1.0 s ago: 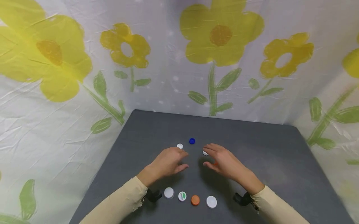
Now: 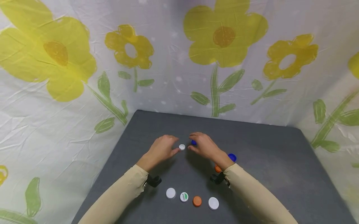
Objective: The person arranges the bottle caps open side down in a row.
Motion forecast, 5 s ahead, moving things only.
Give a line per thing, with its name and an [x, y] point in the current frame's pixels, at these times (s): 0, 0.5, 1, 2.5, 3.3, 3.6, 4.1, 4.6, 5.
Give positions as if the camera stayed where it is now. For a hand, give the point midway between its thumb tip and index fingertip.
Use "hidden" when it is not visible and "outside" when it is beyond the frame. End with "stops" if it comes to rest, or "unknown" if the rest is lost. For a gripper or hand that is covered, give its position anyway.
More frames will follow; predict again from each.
small white bottle cap with printed top: [182, 147] [182, 147] [182, 147] [184, 147] [189, 157] stops
left hand: [176, 145] [176, 146] [175, 149] [179, 147] [183, 157] [184, 157] [185, 159] [187, 159] [185, 157]
right hand: [185, 143] [182, 145] [182, 147] [183, 147] [187, 158] stops

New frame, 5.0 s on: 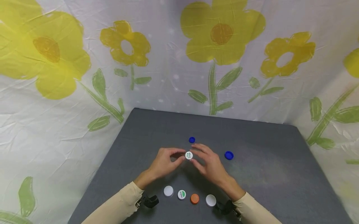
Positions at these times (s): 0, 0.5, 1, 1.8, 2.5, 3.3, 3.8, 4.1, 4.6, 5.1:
small white bottle cap with printed top: [189, 156] [182, 158] [173, 168] [172, 175] stops
left hand: [183, 155] [177, 159] [168, 169] [165, 175] [164, 166] [177, 143] [183, 137] [186, 138] [185, 141] [185, 141]
right hand: [187, 156] [180, 159] [172, 169] [171, 176] [178, 165] [189, 142] stops

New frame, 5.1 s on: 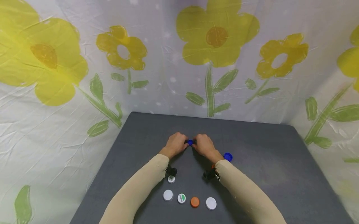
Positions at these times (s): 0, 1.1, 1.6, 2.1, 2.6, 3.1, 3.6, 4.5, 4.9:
small blue bottle cap: [190, 142] [191, 141] [192, 147] [193, 158] [193, 166] [192, 168] [190, 165] [189, 168] [186, 173]
left hand: [184, 144] [186, 141] [187, 147] [187, 158] [186, 164] [189, 167] [186, 167] [185, 168] [181, 173]
right hand: [189, 142] [189, 142] [190, 148] [191, 158] [191, 165] [190, 169] [190, 166] [187, 168] [184, 173]

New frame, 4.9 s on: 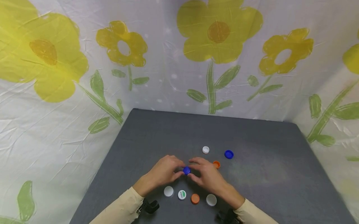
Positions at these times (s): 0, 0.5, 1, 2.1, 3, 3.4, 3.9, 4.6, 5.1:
small blue bottle cap: [187, 170] [184, 175] [183, 177] stops
left hand: [182, 171] [178, 175] [177, 177] [179, 166] [194, 145] [198, 147] [199, 149] stops
right hand: [185, 170] [182, 175] [182, 177] [193, 161] [206, 146] [207, 146] [206, 149] stops

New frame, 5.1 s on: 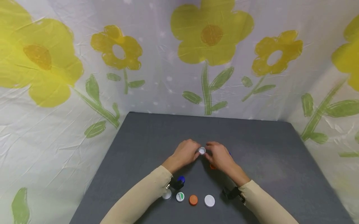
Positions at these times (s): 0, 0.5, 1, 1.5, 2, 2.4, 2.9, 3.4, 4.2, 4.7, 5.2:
small plain white bottle cap: [202, 151] [200, 155] [196, 164] [196, 165] [196, 165] [194, 161] [194, 165] [196, 167] [194, 178] stops
left hand: [196, 151] [195, 155] [191, 164] [191, 165] [191, 166] [189, 163] [189, 166] [191, 168] [189, 178] stops
right hand: [201, 151] [199, 155] [194, 164] [194, 166] [193, 165] [195, 161] [193, 164] [195, 168] [194, 178] stops

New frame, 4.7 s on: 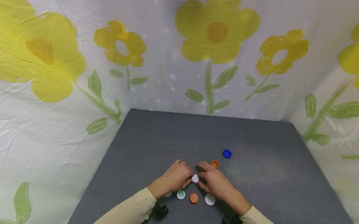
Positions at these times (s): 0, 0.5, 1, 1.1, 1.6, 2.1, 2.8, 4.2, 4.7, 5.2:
orange bottle cap: [215, 164] [215, 164] [215, 164] [215, 164] [215, 164] [215, 164] [215, 164] [207, 162] stops
left hand: [189, 179] [188, 176] [191, 162] [194, 160] [205, 159] [206, 164] [207, 165] [201, 161] [200, 159] [199, 162]
right hand: [195, 179] [196, 179] [207, 164] [209, 162] [215, 161] [215, 164] [213, 164] [204, 162] stops

